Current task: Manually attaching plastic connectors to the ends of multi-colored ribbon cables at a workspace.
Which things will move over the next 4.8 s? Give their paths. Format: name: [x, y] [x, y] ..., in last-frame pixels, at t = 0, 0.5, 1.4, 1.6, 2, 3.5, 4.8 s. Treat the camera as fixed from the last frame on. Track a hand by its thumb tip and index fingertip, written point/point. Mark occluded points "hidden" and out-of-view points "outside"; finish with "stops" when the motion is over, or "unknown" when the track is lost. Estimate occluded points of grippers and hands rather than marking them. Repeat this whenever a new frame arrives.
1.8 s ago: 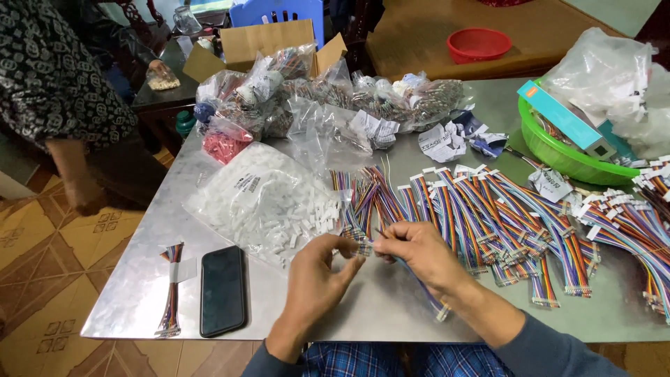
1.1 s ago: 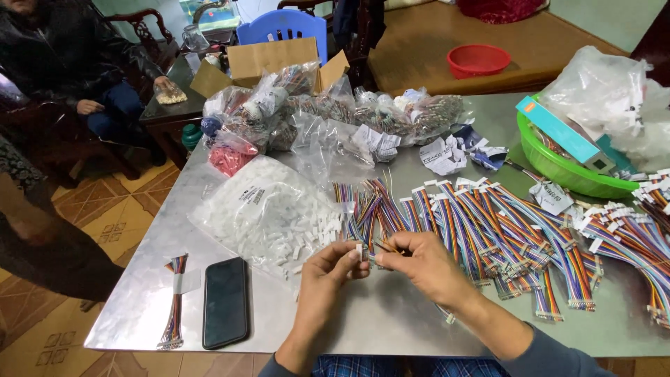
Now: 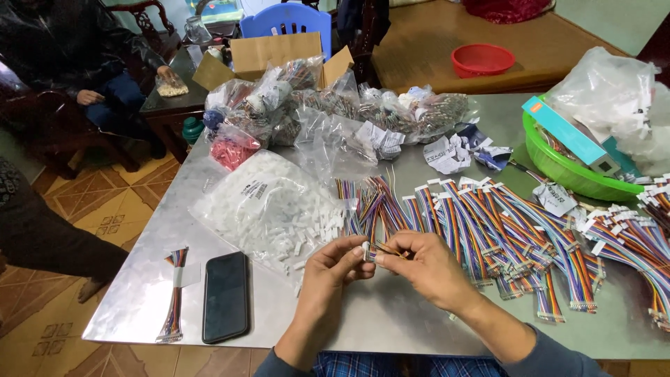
left hand: [363, 251]/[366, 240] [368, 258]/[372, 239] [369, 259]/[371, 242] [366, 258]/[369, 242] [364, 259]/[365, 242] [360, 244]/[368, 260] [363, 248]/[364, 265]
right hand: [375, 257]/[384, 270] [383, 260]/[397, 270] [378, 256]/[383, 270] [377, 258]/[381, 270] [378, 260]/[379, 267] [372, 257]/[372, 266] [368, 263]/[368, 268]

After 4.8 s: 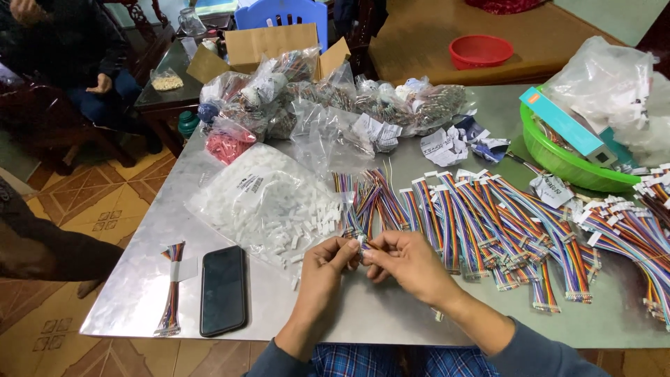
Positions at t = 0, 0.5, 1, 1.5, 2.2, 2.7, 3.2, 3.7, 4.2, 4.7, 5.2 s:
multi-colored ribbon cable: [406, 276] [394, 276] [401, 273] [357, 216] [379, 235] [396, 251] [387, 298] [396, 295] [403, 286] [410, 274] [404, 278]
small white plastic connector: [362, 242] [362, 241] [370, 227] [347, 170] [373, 185] [383, 203] [363, 252] [365, 254] [366, 250] [361, 250] [360, 246]
left hand: [358, 242]/[359, 258] [361, 243]/[361, 258] [358, 238]/[365, 242] [380, 261]/[376, 272] [392, 284]/[381, 292] [408, 294]/[393, 297] [366, 245]/[364, 249] [369, 252]/[364, 257] [369, 242]/[366, 250] [362, 252]/[365, 243] [358, 244]/[361, 237]
right hand: [363, 256]/[363, 261] [365, 252]/[362, 259] [372, 236]/[369, 242] [367, 255]/[371, 257] [387, 235]/[388, 230] [396, 220]/[394, 220] [364, 259]/[364, 258] [367, 267]/[368, 264] [370, 254]/[367, 253] [380, 240]/[381, 245] [371, 245]/[370, 253]

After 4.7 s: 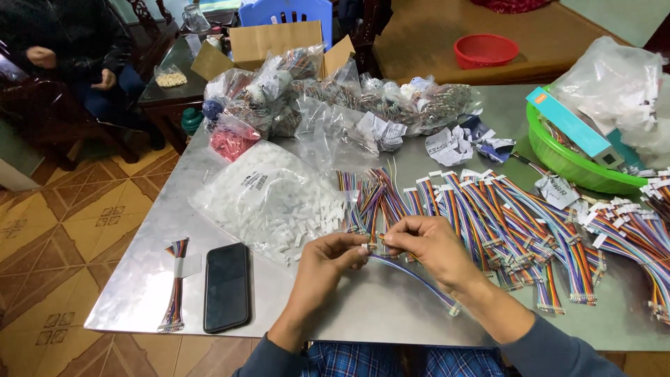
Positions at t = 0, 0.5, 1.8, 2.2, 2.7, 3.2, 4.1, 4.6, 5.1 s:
right hand: [384, 238]/[386, 243] [376, 244]/[375, 252] [382, 246]/[381, 250] [380, 244]/[380, 252] [383, 242]/[381, 252] [382, 243]/[380, 247] [382, 248]/[380, 252] [379, 247]/[377, 246] [378, 248]/[373, 250]

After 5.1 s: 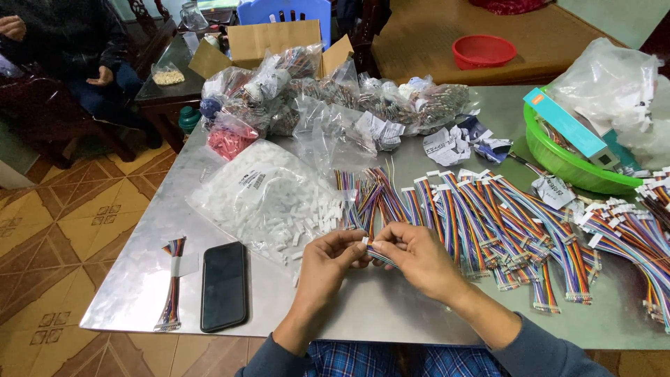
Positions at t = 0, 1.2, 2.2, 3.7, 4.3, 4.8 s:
multi-colored ribbon cable: [410, 272] [405, 279] [397, 290] [471, 225] stops
multi-colored ribbon cable: hidden hidden hidden [380, 216] [389, 217] [366, 208]
small white plastic connector: [364, 242] [366, 242] [359, 240] [429, 200] stops
left hand: [365, 247]/[362, 236] [362, 236]/[364, 250] [358, 235]/[355, 259] [386, 254]/[386, 262] [386, 263]/[378, 272] [372, 247]/[370, 255]
right hand: [376, 247]/[371, 248] [369, 246]/[365, 250] [366, 257]/[375, 269] [384, 233]/[390, 244] [382, 237]/[388, 237] [373, 243]/[372, 249]

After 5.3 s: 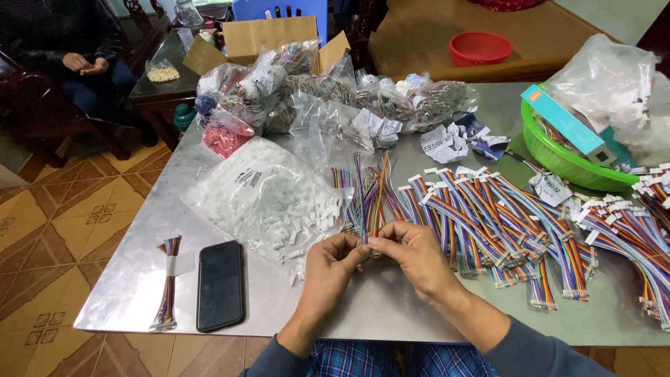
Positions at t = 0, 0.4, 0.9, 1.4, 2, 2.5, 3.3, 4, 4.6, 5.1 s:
multi-colored ribbon cable: [370, 207] [378, 210] [386, 213] [383, 213] [395, 235] [408, 261] [405, 288] [410, 285] [413, 283] [414, 276]
left hand: [370, 246]/[365, 256] [375, 250]/[373, 260] [376, 250]/[374, 259] [375, 253]/[372, 259] [391, 275]/[386, 279] [386, 258]/[383, 248] [364, 245]/[360, 257] [356, 233]/[351, 233] [333, 268]/[330, 266] [361, 242]/[361, 238]
right hand: [368, 241]/[373, 247] [366, 249]/[365, 243] [368, 247]/[374, 245] [366, 248]/[366, 246] [391, 225]/[396, 220] [388, 226]/[395, 227] [368, 266]/[380, 263] [367, 254]/[369, 254] [366, 252]/[372, 256] [371, 242]/[373, 246]

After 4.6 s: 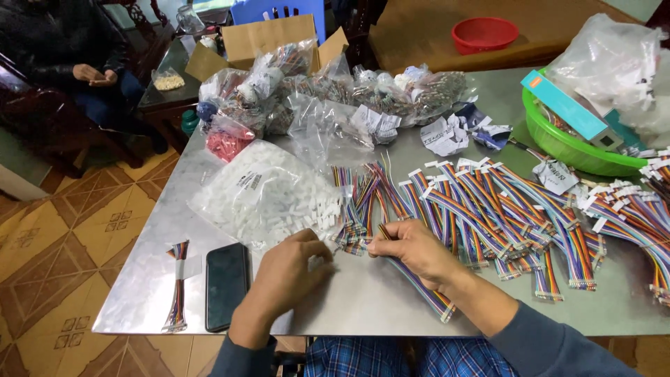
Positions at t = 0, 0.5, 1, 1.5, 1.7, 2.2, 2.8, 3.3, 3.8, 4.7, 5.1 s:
multi-colored ribbon cable: [415, 279] [414, 272] [414, 268] [413, 268] [416, 268] [421, 275] [422, 276] [417, 266] [415, 263] [411, 265] [408, 261]
left hand: [334, 267]/[331, 265] [360, 240]/[361, 236] [354, 236]/[361, 218] [357, 237]/[366, 227] [358, 238]/[366, 227] [364, 251]/[366, 231] [364, 248]/[366, 230] [364, 247]/[365, 231] [360, 244]/[363, 228] [361, 243]/[362, 228] [359, 228]/[366, 227]
right hand: [367, 249]/[373, 253] [371, 240]/[373, 244] [367, 246]/[360, 246] [366, 248]/[371, 258] [367, 247]/[372, 257] [375, 250]/[378, 255] [375, 250]/[378, 255] [374, 247]/[373, 253] [375, 247]/[374, 251] [374, 249]/[370, 250] [373, 237]/[371, 244]

